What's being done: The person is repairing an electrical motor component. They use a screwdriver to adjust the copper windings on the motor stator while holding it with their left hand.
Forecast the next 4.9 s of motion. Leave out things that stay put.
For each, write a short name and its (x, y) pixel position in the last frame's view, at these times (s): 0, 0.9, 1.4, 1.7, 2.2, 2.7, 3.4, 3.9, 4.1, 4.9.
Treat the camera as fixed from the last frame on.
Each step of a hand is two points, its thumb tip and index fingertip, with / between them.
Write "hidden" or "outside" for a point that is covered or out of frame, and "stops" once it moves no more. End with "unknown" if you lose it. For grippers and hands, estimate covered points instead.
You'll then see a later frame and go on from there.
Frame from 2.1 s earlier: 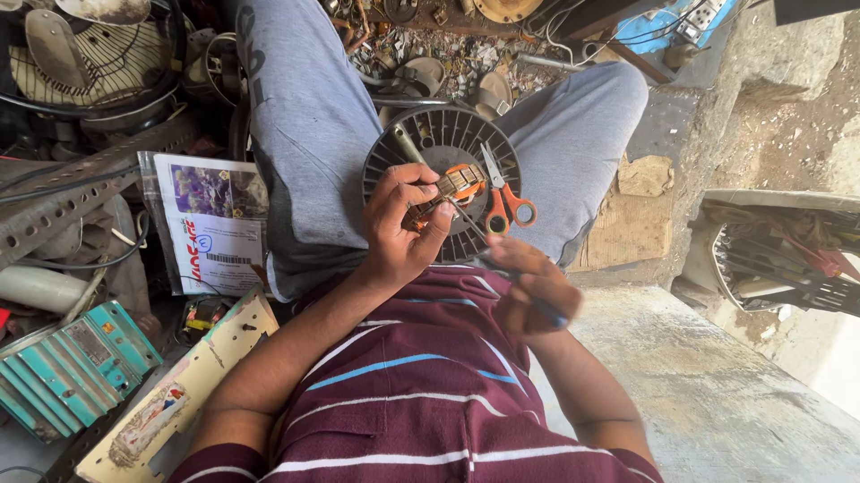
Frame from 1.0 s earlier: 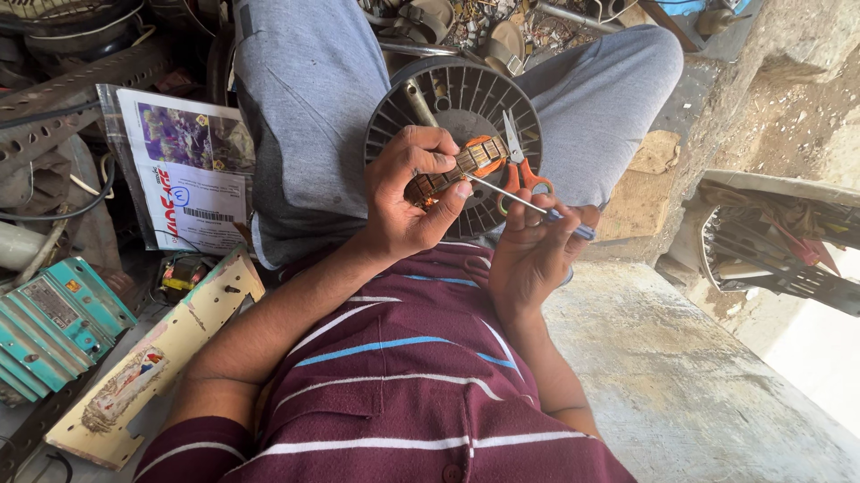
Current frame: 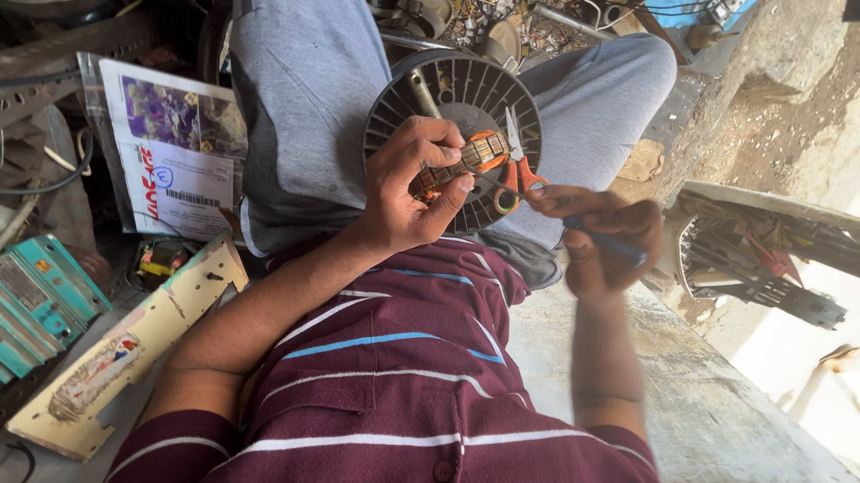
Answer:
motor stator with copper windings and metal shaft: (460, 164) (467, 205) (464, 200) (451, 207) (461, 162) (457, 159) (465, 153) (470, 154) (477, 165) (483, 158)
blue-handled screwdriver: (564, 220) (524, 232) (539, 233) (546, 233) (556, 233) (549, 199) (524, 227) (580, 266) (642, 165) (561, 63)
left hand: (469, 173)/(449, 160) (511, 203)/(515, 193) (490, 191)/(489, 190) (478, 183)/(486, 173) (483, 179)/(462, 122) (463, 168)/(436, 121) (469, 171)/(450, 125) (490, 167)/(463, 143) (501, 177)/(475, 146) (494, 188)/(474, 158)
right hand: (577, 226)/(595, 214) (504, 249)/(520, 218) (427, 328)/(444, 232) (372, 239)/(421, 195) (575, 251)/(568, 221) (587, 226)/(578, 202) (518, 252)/(534, 228) (577, 276)/(568, 251) (741, 179)/(713, 162) (586, 21)/(571, 42)

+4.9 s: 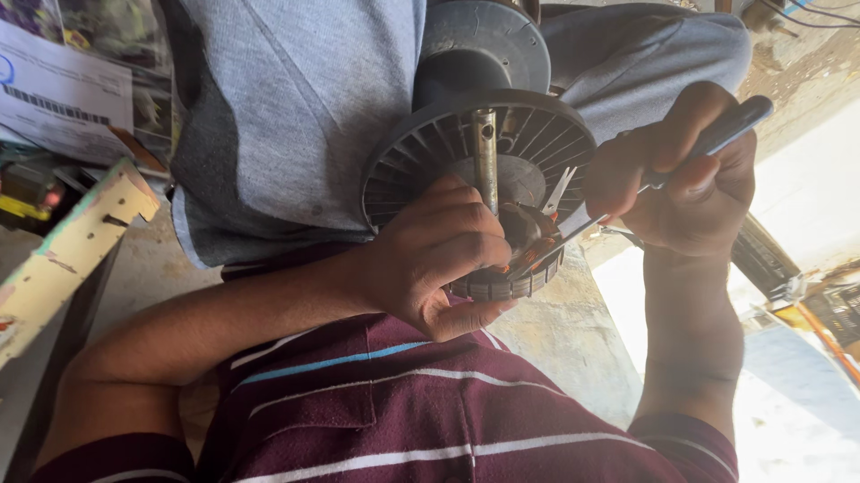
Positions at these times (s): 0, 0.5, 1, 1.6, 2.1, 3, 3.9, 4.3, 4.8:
motor stator with copper windings and metal shaft: (508, 262) (505, 256) (503, 253) (481, 288) (507, 296) (506, 282) (505, 274) (506, 277) (509, 271)
blue-handled screwdriver: (645, 185) (650, 180) (624, 283) (671, 330) (579, 332) (554, 322) (553, 371) (536, 314) (547, 382)
left hand: (508, 303)/(499, 265) (498, 304)/(491, 263) (496, 307)/(490, 272) (495, 310)/(496, 276) (502, 314)/(508, 286) (500, 298)/(503, 272) (497, 292)/(503, 260) (494, 288)/(497, 265) (501, 288)/(505, 260)
right hand: (707, 163)/(670, 161) (679, 152)/(681, 144) (712, 273)/(726, 248) (554, 338)/(562, 313) (568, 333)/(581, 318) (543, 319)/(552, 307) (528, 333)/(540, 339) (528, 315)/(531, 292) (514, 315)/(530, 338)

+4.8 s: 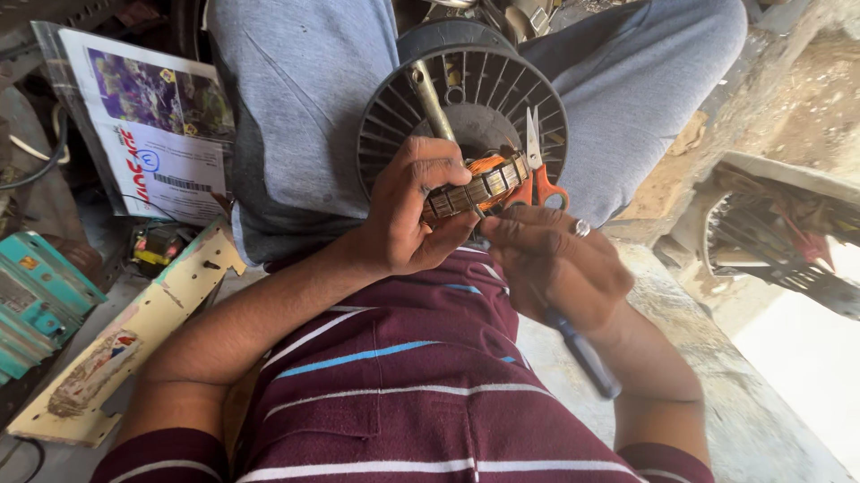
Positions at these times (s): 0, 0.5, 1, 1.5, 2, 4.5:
blue-handled screwdriver: (544, 299) (549, 295) (565, 273) (567, 268) (574, 269) (549, 265)
left hand: (477, 214)/(462, 174) (489, 255)/(494, 236) (501, 238)/(486, 224) (495, 229)/(485, 215) (491, 204)/(456, 171) (503, 204)/(475, 170)
right hand: (493, 234)/(509, 249) (485, 254)/(512, 259) (512, 243)/(524, 232) (656, 292)/(573, 279) (720, 279)/(615, 275) (550, 298)/(553, 306)

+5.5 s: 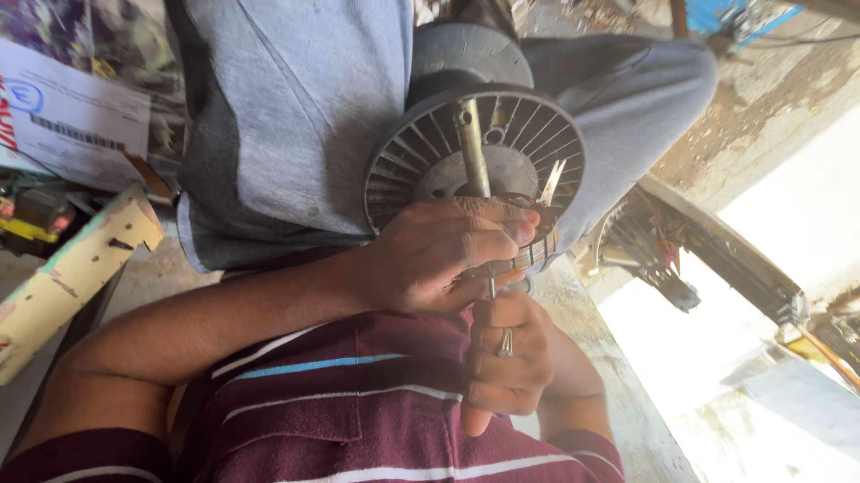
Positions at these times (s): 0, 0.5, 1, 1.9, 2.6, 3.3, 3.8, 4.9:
motor stator with copper windings and metal shaft: (517, 248) (517, 268) (499, 278) (495, 263) (507, 262) (517, 257) (529, 253) (536, 253)
blue-handled screwdriver: (496, 329) (517, 379) (482, 345) (485, 332) (482, 388) (518, 366) (509, 327) (480, 320)
left hand: (517, 279)/(513, 246) (529, 288)/(544, 248) (501, 281)/(512, 261) (495, 267)/(508, 247) (502, 278)/(497, 273) (516, 265)/(528, 235) (515, 258)/(553, 213) (517, 262)/(548, 223)
right hand: (462, 430)/(483, 372) (475, 437)/(497, 419) (422, 417)/(471, 386) (431, 381)/(485, 369) (414, 450)/(454, 402) (482, 470)/(501, 394) (462, 398)/(498, 354) (465, 357)/(483, 336)

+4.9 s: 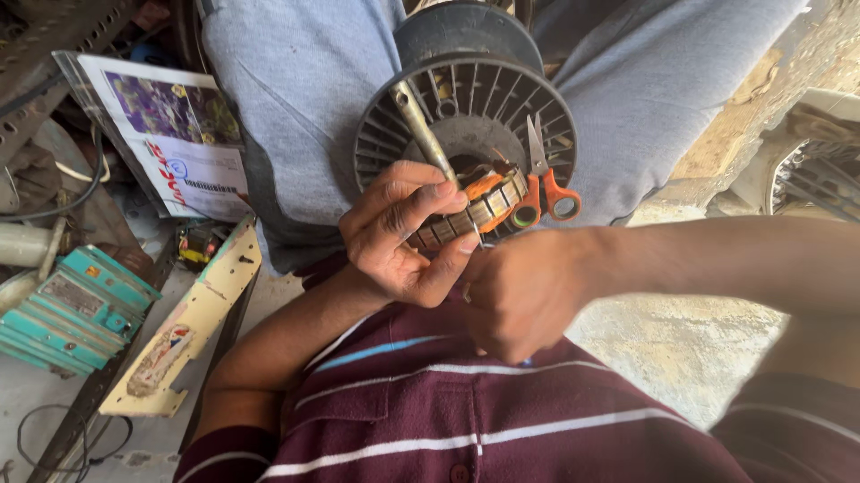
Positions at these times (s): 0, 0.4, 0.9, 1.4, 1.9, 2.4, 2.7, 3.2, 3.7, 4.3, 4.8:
motor stator with copper windings and metal shaft: (469, 212) (462, 215) (471, 223) (458, 239) (461, 223) (456, 227) (466, 232) (448, 239) (460, 259) (462, 262) (452, 256)
blue-handled screwdriver: (501, 293) (491, 295) (588, 360) (611, 321) (667, 260) (655, 271) (639, 264) (553, 325) (465, 360) (467, 327) (461, 315)
left hand: (468, 226)/(451, 180) (450, 230)/(432, 190) (499, 240)/(483, 169) (468, 262)/(438, 214) (478, 235)/(432, 174) (466, 230)/(429, 179) (438, 248)/(397, 214) (453, 258)/(410, 214) (465, 267)/(462, 236) (458, 285)/(461, 240) (462, 268)/(443, 239)
right hand: (491, 331)/(505, 309) (477, 372)/(511, 330) (628, 481)/(588, 400) (732, 323)/(629, 328) (701, 296)/(660, 267) (737, 289)/(670, 291) (752, 292)/(643, 290) (639, 394)/(568, 352) (425, 445)/(449, 378) (437, 402)/(464, 353) (421, 371)/(466, 333)

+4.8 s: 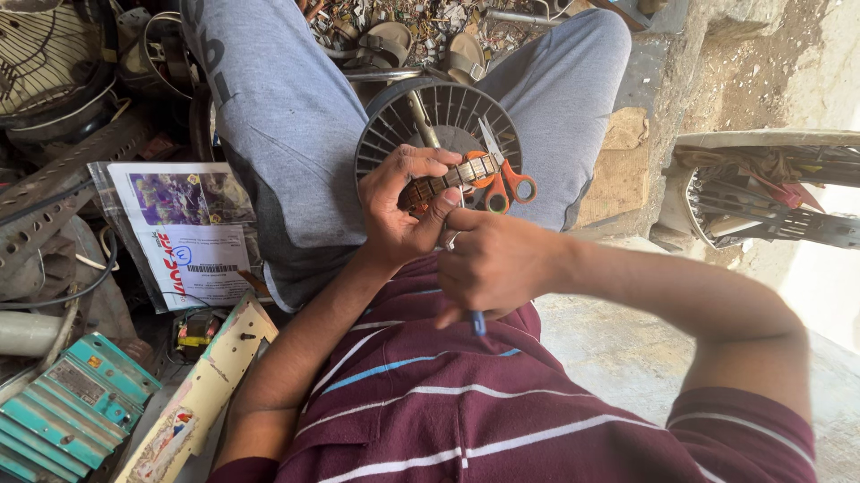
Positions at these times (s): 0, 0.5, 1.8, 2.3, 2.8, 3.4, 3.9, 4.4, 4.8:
motor stator with copper windings and metal shaft: (450, 180) (446, 172) (413, 175) (447, 177) (438, 176) (437, 168) (446, 162) stops
blue-handled screwdriver: (469, 262) (483, 261) (426, 269) (462, 265) (479, 252) (528, 201) (521, 202) (519, 207) (558, 181)
left hand: (461, 186)/(440, 169) (457, 177)/(435, 163) (405, 183)/(385, 177) (437, 188)/(418, 177) (447, 181)/(429, 163) (448, 176)/(423, 156) (453, 176)/(439, 163) (454, 179)/(436, 171) (458, 179)/(435, 174)
right hand: (443, 328)/(478, 279) (452, 305)/(471, 281) (391, 312)/(409, 288) (440, 289)/(455, 272) (490, 279)/(472, 265) (598, 197)/(547, 234) (598, 195)/(541, 226) (581, 192)/(531, 220) (573, 151)/(525, 203)

